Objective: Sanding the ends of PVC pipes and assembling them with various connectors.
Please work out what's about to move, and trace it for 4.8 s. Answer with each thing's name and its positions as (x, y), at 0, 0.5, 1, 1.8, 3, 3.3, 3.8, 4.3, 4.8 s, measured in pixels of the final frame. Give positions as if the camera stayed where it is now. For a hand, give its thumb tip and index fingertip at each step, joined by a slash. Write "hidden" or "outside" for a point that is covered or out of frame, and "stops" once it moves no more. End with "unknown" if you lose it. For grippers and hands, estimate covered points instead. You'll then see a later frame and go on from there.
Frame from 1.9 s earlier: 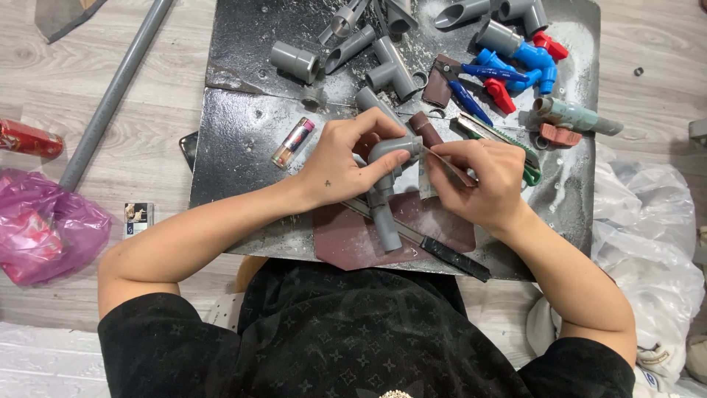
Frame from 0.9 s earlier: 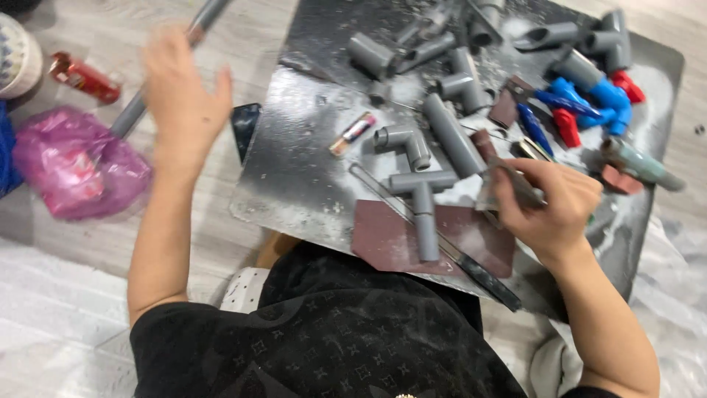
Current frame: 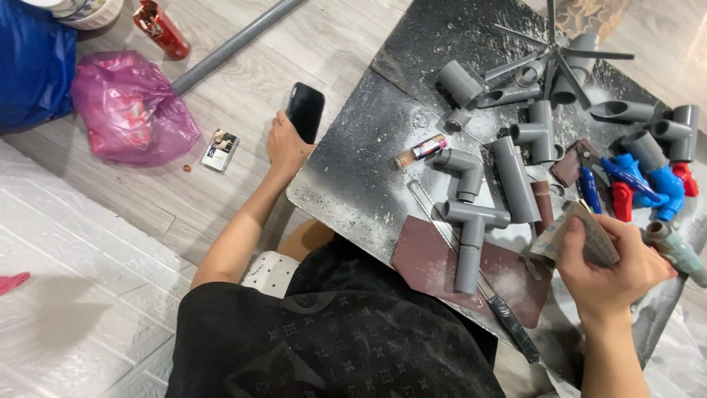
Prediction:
black smartphone: (304, 114) (252, 52) (270, 58) (288, 64) (273, 61) (266, 56) (246, 64) (243, 77) (265, 70)
left hand: (315, 143)/(286, 116) (287, 82)/(248, 49) (291, 109)/(259, 38) (305, 120)/(282, 57) (294, 104)/(274, 44) (302, 109)/(268, 42) (243, 69)/(245, 41) (234, 52)/(250, 57) (273, 79)/(260, 46)

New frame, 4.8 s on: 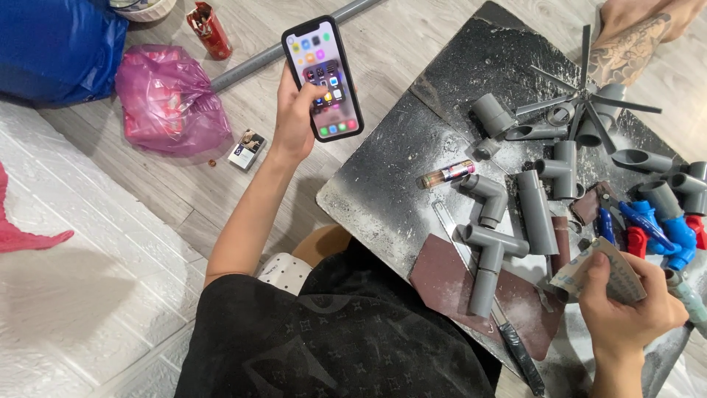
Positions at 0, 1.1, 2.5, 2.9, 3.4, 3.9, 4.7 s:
black smartphone: (323, 78) (325, 79) hidden hidden hidden hidden (413, 139)
small sandpaper piece with printed backing: (599, 272) (595, 272) (683, 264) (693, 279) (655, 269) (665, 271) (688, 278)
left hand: (325, 87)/(317, 56) (277, 53)/(334, 41) (422, 59)/(458, 32) (586, 281)/(591, 272) (602, 262)/(595, 264) (624, 268)/(628, 263) (606, 265)/(664, 262)
right hand: (603, 253)/(622, 261) (600, 252)/(617, 259) (676, 244)/(679, 237) (695, 263)/(701, 255) (657, 257)/(660, 254) (634, 270)/(661, 251) (628, 278)/(630, 264)

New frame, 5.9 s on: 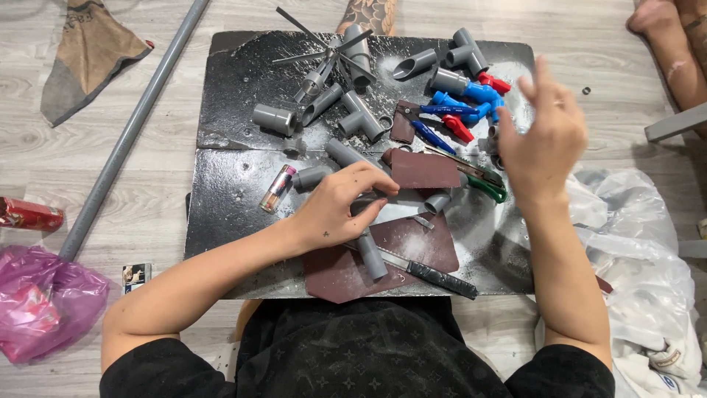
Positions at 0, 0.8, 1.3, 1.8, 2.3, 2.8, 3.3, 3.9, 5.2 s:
small sandpaper piece with printed backing: (425, 170) (425, 170) (425, 170) (425, 170) (405, 170) (404, 169) (415, 172) stops
gray PVC elbow fitting: (313, 178) (313, 178) (304, 174) stops
short straight gray PVC pipe: (349, 157) (360, 168) (365, 170) (364, 170) stops
left hand: (383, 201)/(395, 192) (379, 203)/(381, 183) (374, 194)/(372, 190) stops
right hand: (500, 102)/(539, 59) (441, 140)/(442, 141) (436, 145)/(437, 146) (404, 225)/(416, 213) (404, 211)/(402, 212) (402, 191)/(396, 198) (459, 133)/(451, 134) (476, 124)/(469, 131) (479, 125)/(480, 124)

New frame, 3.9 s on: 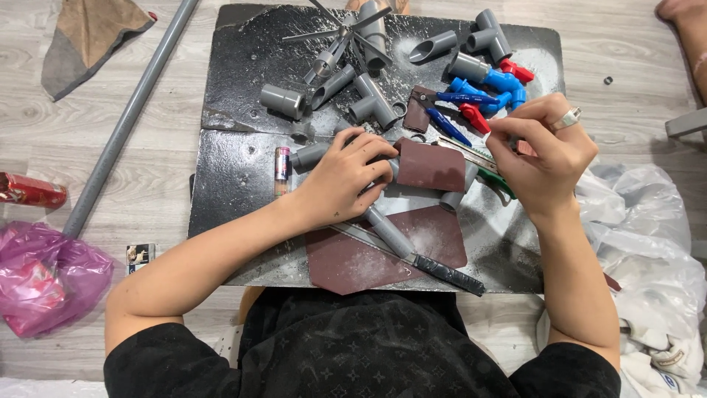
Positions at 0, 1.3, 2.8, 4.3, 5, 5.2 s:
small sandpaper piece with printed backing: (431, 166) (431, 166) (431, 166) (412, 167) (427, 177) (424, 180)
short straight gray PVC pipe: (373, 157) (372, 156) (373, 155) (344, 148) stops
left hand: (381, 183)/(385, 180) (381, 183)/(383, 180) (384, 179)/(401, 151) (390, 162)/(397, 150) (392, 169)/(400, 151) (392, 168)/(401, 149)
right hand: (501, 115)/(493, 123) (504, 116)/(506, 115) (445, 151)/(452, 147) (419, 180)/(409, 176) (434, 159)/(434, 147) (422, 169)/(417, 155)

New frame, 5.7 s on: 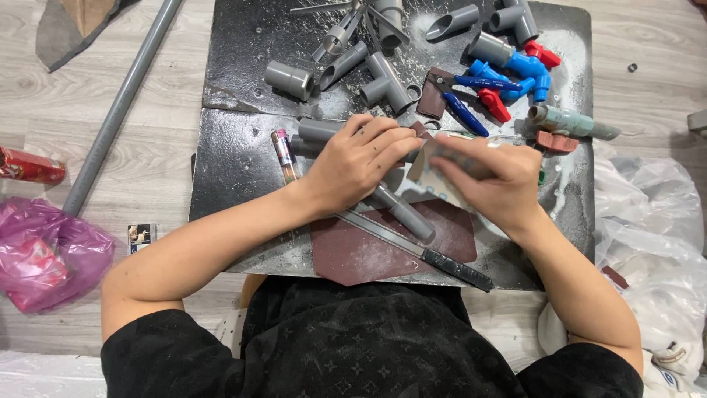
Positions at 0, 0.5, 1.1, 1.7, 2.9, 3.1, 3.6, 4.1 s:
small sandpaper piece with printed backing: (442, 172) (445, 172) (454, 160) (433, 187) (440, 185) stops
short straight gray PVC pipe: (358, 139) (357, 138) (355, 135) (360, 137) (383, 134) (390, 136) stops
left hand: (408, 158)/(420, 139) (406, 157)/(419, 137) (406, 159)/(417, 141) (406, 159)/(413, 137) (402, 160)/(405, 141) (400, 142)/(400, 129) (302, 94)/(305, 99) (329, 113)/(333, 113)
right hand: (438, 161)/(437, 141) (433, 159)/(435, 136) (443, 146)/(451, 120) (425, 166)/(424, 153) (562, 117)/(516, 100) (542, 125)/(504, 113) (520, 132)/(487, 124) (446, 142)/(436, 132)

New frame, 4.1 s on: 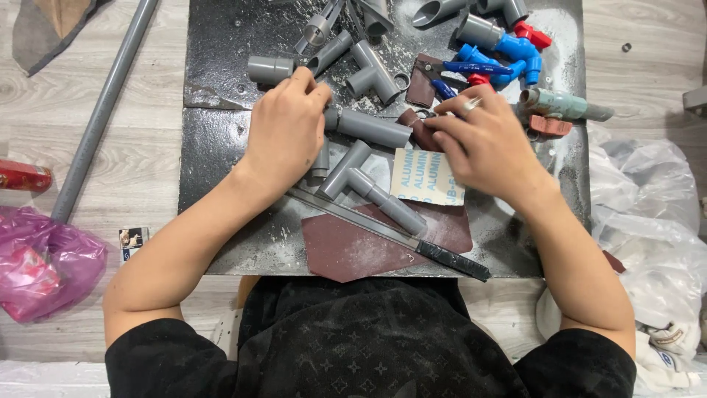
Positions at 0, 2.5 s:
left hand: (314, 108)/(317, 108) (333, 96)/(321, 97)
right hand: (435, 133)/(424, 123) outside/(691, 13)

